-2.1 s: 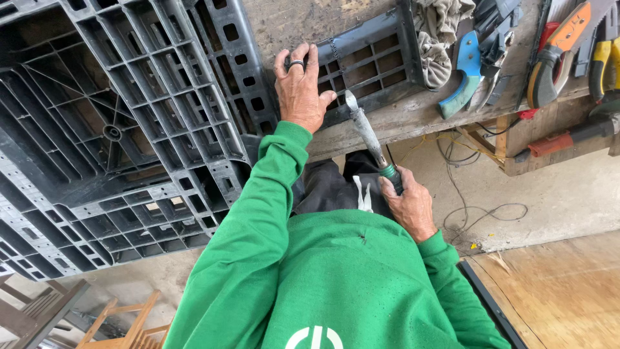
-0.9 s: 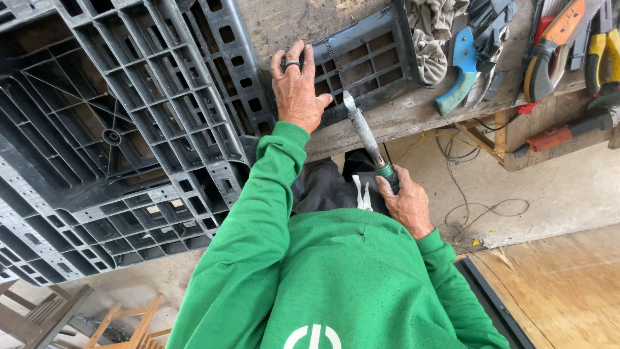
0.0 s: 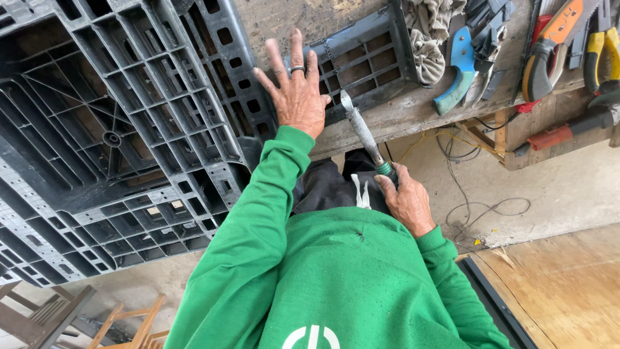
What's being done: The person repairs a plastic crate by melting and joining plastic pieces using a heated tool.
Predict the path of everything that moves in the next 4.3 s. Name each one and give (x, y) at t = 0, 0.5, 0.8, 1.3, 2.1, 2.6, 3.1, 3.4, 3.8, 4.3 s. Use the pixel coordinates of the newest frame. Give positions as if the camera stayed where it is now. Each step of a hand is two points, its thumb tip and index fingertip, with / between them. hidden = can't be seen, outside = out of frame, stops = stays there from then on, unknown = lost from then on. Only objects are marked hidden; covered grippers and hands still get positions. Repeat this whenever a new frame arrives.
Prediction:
right hand: (378, 177)/(392, 165) (377, 176)/(390, 163) (379, 178)/(391, 165) (381, 183)/(392, 172) (381, 194)/(381, 183) (393, 171)/(368, 179) (388, 175)/(379, 188) (385, 176)/(378, 183) (384, 177)/(378, 183) (382, 173)/(378, 171)

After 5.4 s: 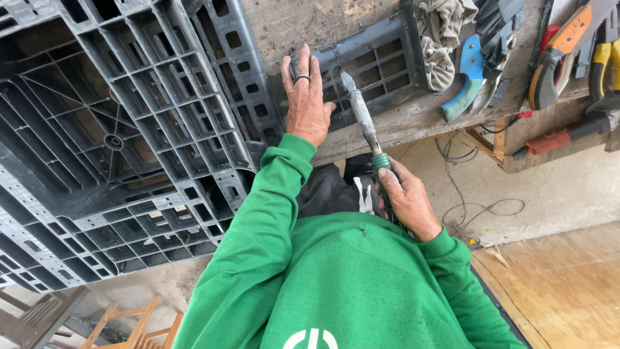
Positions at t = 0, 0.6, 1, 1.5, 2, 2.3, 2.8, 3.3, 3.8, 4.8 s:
soldering iron with green handle: (373, 139) (375, 138) (372, 138) (377, 130) (388, 114) (399, 104) (400, 80) (395, 80) (397, 74) (402, 77)
left hand: (334, 106)/(313, 58) (335, 105)/(313, 58) (334, 104)/(312, 58) (334, 104)/(316, 58) (322, 76)/(285, 49) (322, 73)/(286, 54) (324, 71)/(290, 52) stops
right hand: (383, 171)/(379, 157) (383, 171)/(382, 155) (382, 173)/(376, 161) (390, 156)/(390, 150) (406, 148)/(409, 124) (419, 133)/(422, 104) (419, 108)/(423, 76) (414, 105)/(417, 76) (416, 100)/(421, 66) (420, 101)/(424, 70)

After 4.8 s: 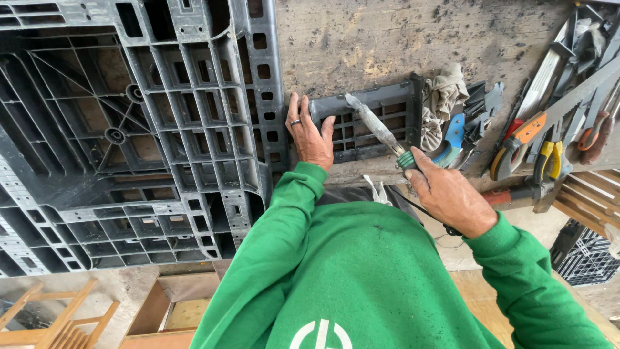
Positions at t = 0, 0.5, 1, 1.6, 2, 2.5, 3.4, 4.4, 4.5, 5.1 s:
soldering iron with green handle: (398, 149) (401, 142) (399, 149) (396, 156) (392, 160) (389, 171) (385, 173) (393, 156) (393, 155) (395, 148)
right hand: (410, 174)/(415, 147) (413, 168)/(422, 140) (411, 174)/(417, 147) (407, 184)/(414, 156) (401, 188)/(410, 159) (394, 201)/(407, 173) (392, 202)/(403, 175) (403, 181)/(412, 154) (405, 180)/(413, 152) (406, 173)/(414, 146)

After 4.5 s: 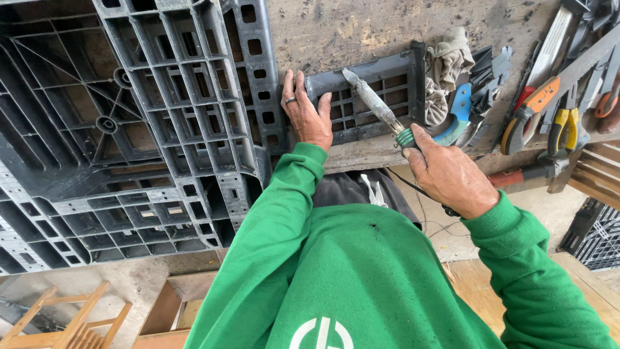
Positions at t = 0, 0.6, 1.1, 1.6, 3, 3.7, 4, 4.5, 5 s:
soldering iron with green handle: (397, 128) (399, 120) (402, 117) (397, 130) (396, 138) (395, 133) (391, 147) (398, 131) (399, 125)
right hand: (410, 153)/(418, 124) (412, 144)/(419, 116) (416, 143)/(424, 114) (410, 157)/(417, 128) (408, 166)/(414, 136) (405, 161)/(413, 128) (401, 176)/(409, 143) (410, 158)/(416, 124) (411, 151)/(416, 119)

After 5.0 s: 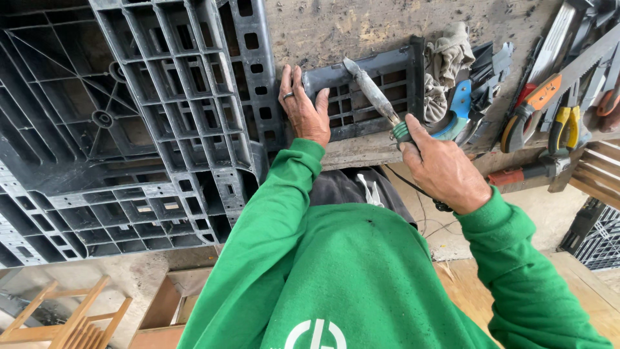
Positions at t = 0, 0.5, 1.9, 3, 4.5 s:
soldering iron with green handle: (394, 120) (390, 150) (393, 149) (383, 162) (412, 196)
small black plastic grid piece: (356, 95) (357, 97) (343, 97) (338, 104) (370, 112)
left hand: (326, 91)/(298, 68) (326, 92)/(299, 69) (307, 117)/(269, 78) (293, 144)/(260, 120) (343, 148)/(342, 117)
right hand: (406, 146)/(412, 114) (396, 181)/(407, 145) (397, 188)/(409, 154) (393, 199)/(400, 162) (423, 230)/(430, 212)

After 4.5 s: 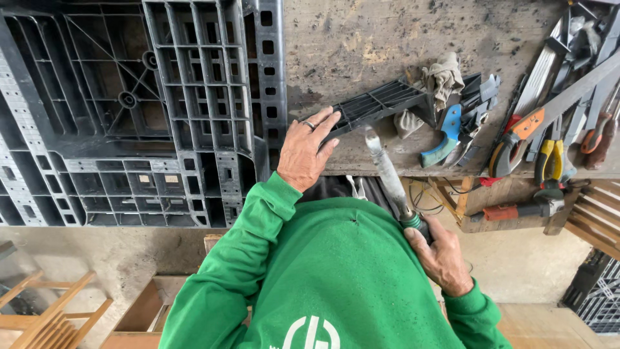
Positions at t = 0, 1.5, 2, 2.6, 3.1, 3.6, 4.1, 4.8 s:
soldering iron with green handle: (399, 199) (391, 201) (390, 198) (389, 196) (391, 200) (391, 199) (399, 191) (402, 184)
left hand: (336, 143)/(337, 113) (338, 146)/(346, 124) (337, 146)/(334, 110) (336, 144)/(338, 112) (335, 145)/(347, 116) (335, 145)/(347, 116) (338, 147)/(352, 120) (341, 149)/(355, 123)
right hand: (408, 230)/(417, 216) (401, 225)/(403, 220) (401, 222)/(400, 217) (401, 221)/(399, 216) (400, 224)/(400, 221) (401, 222)/(399, 222) (411, 215)/(415, 221) (420, 209)/(421, 210)

